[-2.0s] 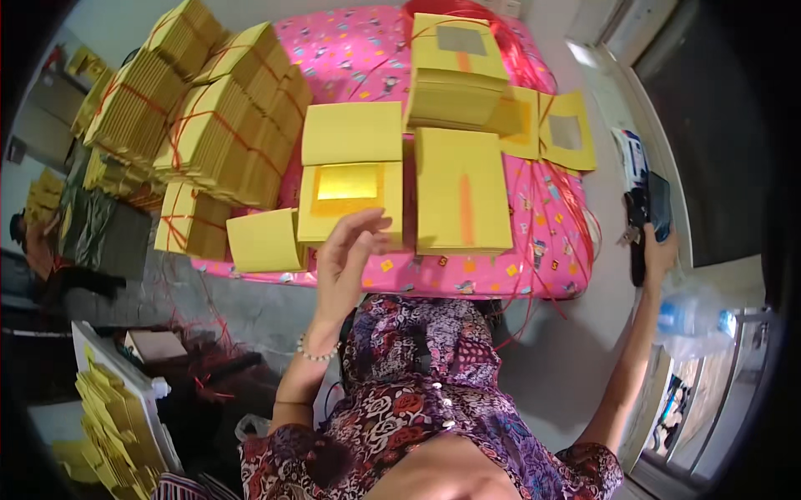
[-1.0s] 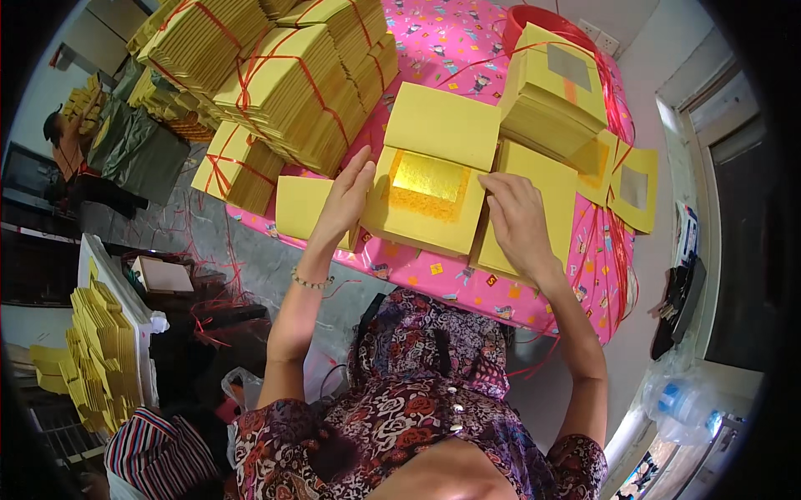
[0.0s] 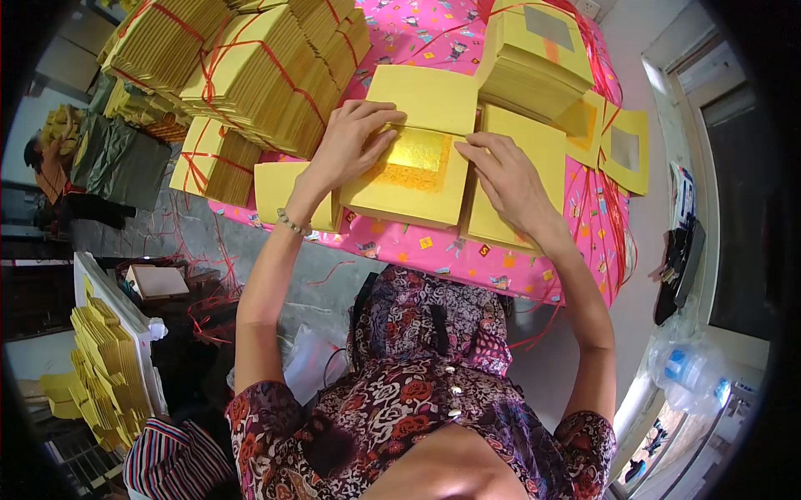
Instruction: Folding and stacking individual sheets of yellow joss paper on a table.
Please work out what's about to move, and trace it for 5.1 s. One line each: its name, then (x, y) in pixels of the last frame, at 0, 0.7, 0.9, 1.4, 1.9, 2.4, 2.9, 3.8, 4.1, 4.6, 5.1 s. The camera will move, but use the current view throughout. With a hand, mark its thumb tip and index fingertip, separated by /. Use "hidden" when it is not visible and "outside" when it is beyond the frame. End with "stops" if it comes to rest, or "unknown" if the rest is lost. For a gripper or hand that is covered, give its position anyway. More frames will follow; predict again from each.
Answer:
sheaf of yellow joss paper: (419, 117) (410, 117) (408, 119) (400, 113) (399, 107) (409, 111) (408, 95) (416, 93) stops
left hand: (388, 133)/(398, 114) (382, 128)/(389, 116) (381, 120)/(386, 114) (329, 81)/(370, 101) (309, 100)/(350, 101) (305, 109)/(379, 103) (384, 124)/(383, 102) (391, 111)/(367, 82) (393, 113)/(361, 81) (374, 116)/(341, 94) (391, 101)/(359, 88)
right hand: (485, 172)/(467, 145) (465, 170)/(458, 144) (462, 165)/(456, 146) (466, 135)/(470, 135) (463, 127)/(460, 136) (469, 129)/(463, 137) (470, 119)/(469, 132) (457, 126)/(463, 97) (432, 156)/(425, 115) (440, 131)/(428, 106) (444, 133)/(434, 110)

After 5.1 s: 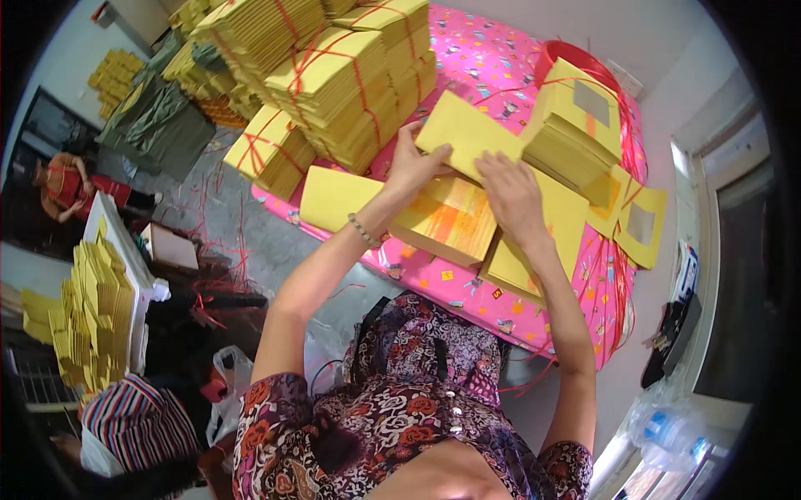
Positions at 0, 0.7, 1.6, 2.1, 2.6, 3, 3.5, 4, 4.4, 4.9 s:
sheaf of yellow joss paper: (468, 140) (366, 195) (340, 205) (342, 208) (344, 201) stops
left hand: (448, 143)/(422, 125) (355, 195)/(338, 169) (322, 208)/(311, 200) (329, 208)/(311, 199) (335, 212)/(310, 195) (340, 208)/(339, 193) (356, 216)/(337, 189) (352, 207)/(341, 177) (412, 234)/(419, 205) (412, 232)/(417, 211)
right hand: (487, 181)/(483, 160) (436, 174)/(433, 165) (478, 186)/(477, 171) (471, 189)/(472, 173) (477, 190)/(477, 176) (479, 189)/(478, 174) (471, 243)/(478, 215) (466, 250)/(473, 236) (467, 241)/(469, 239) (468, 240)/(470, 239)

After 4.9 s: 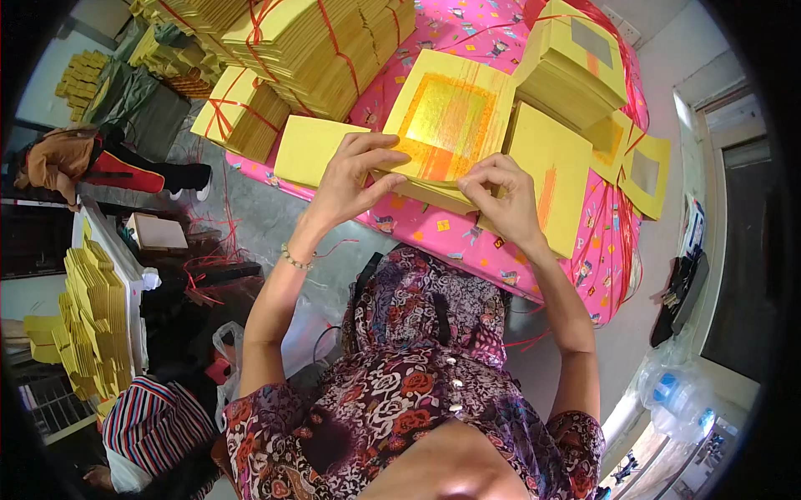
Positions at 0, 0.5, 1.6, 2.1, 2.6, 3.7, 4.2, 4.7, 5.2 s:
sheaf of yellow joss paper: (448, 117) (447, 117) (457, 83) (457, 90) (459, 90) stops
left hand: (400, 181)/(403, 157) (400, 181)/(400, 157) (461, 137)/(468, 84) (467, 138)/(464, 86) (469, 138)/(466, 87) (463, 156)/(466, 107) (453, 156)/(464, 109) (444, 156)/(449, 102) (443, 138)/(446, 95)
right hand: (463, 185)/(465, 185) (462, 183)/(463, 184) (496, 63)/(498, 66) (466, 54)/(468, 58) (459, 61)/(459, 62) (481, 81)/(485, 56) (459, 162)/(474, 109) (461, 163)/(465, 116) (472, 147)/(470, 108)

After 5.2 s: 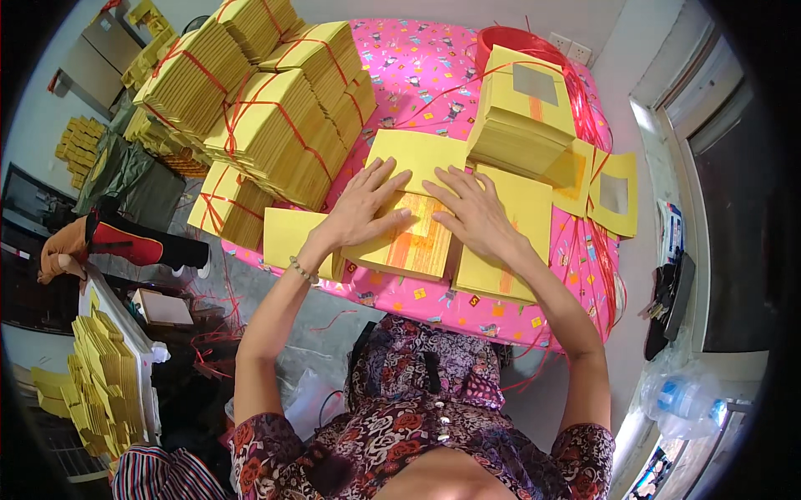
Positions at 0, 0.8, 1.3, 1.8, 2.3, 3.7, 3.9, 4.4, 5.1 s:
sheaf of yellow joss paper: (417, 162) (414, 150) (401, 165) (294, 239) (312, 242) (296, 239) stops
sheaf of yellow joss paper: hidden (391, 225) (391, 225) (391, 225) (391, 225) (395, 208) (397, 207) (398, 206) (398, 195)
left hand: (407, 215)/(406, 172) (383, 161)/(378, 147) (361, 187)/(356, 161) (265, 255)/(262, 230) (285, 253)/(279, 235) (381, 266)/(382, 242) (381, 261)/(383, 247) (379, 255)/(381, 247) (381, 226)/(382, 205)
right hand: (434, 218)/(428, 182) (448, 192)/(466, 156) (436, 214)/(469, 160) (435, 234)/(446, 189) (437, 237)/(441, 201) (430, 261)/(433, 258) (431, 256)/(435, 255) (430, 256)/(433, 255) (436, 219)/(438, 215)

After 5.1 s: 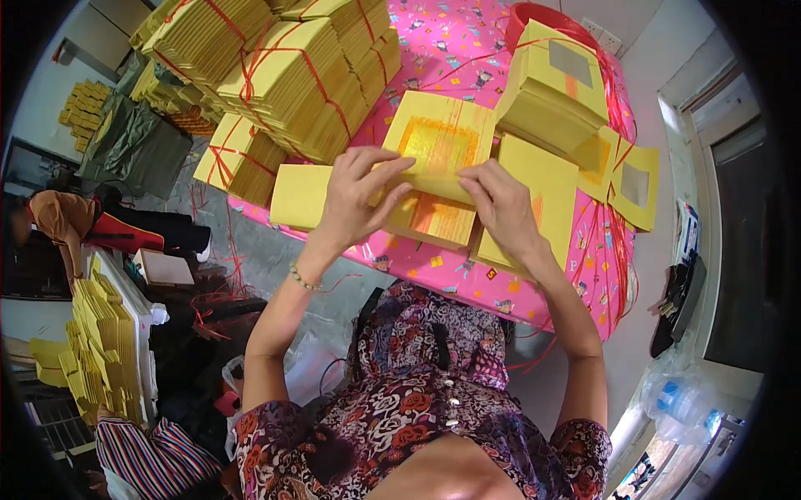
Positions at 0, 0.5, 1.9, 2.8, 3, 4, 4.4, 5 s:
sheaf of yellow joss paper: (437, 150) (443, 117) (443, 123) (464, 123) (463, 124) (457, 125) stops
left hand: (405, 185)/(409, 163) (457, 182)/(460, 134) unknown
right hand: (463, 184)/(466, 180) (476, 99)/(482, 102) (446, 99)/(443, 98) (444, 91)/(438, 93) (439, 96)/(433, 96) (443, 103)/(439, 98) (448, 114)/(445, 91) (456, 206)/(458, 153)

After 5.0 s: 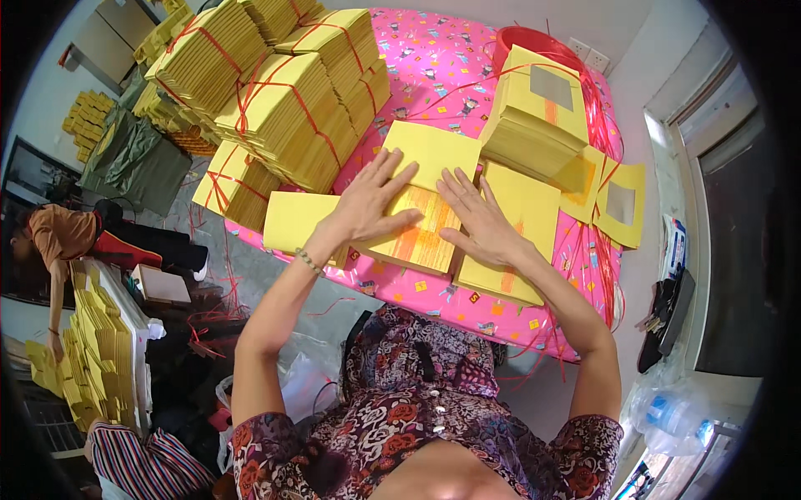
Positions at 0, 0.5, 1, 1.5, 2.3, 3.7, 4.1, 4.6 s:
sheaf of yellow joss paper: (429, 155) (429, 155) (407, 165) (303, 210) (311, 228) (309, 223) (300, 228) (300, 228)
sheaf of yellow joss paper: hidden hidden (379, 220) (379, 220) (379, 220) (379, 220) (379, 220) (397, 206)
left hand: (417, 215)/(413, 163) (402, 185)/(404, 153) (390, 158)/(355, 148) (276, 216)/(266, 198) (290, 229)/(275, 216) (286, 231)/(268, 218) (331, 227)/(324, 204) (383, 251)/(382, 237)
right hand: (440, 232)/(441, 182) (452, 201)/(448, 171) (441, 201)/(442, 179) (444, 217)/(440, 195) (449, 219)/(444, 202) (445, 233)/(446, 214) (432, 265)/(439, 243) (434, 249)/(436, 248)

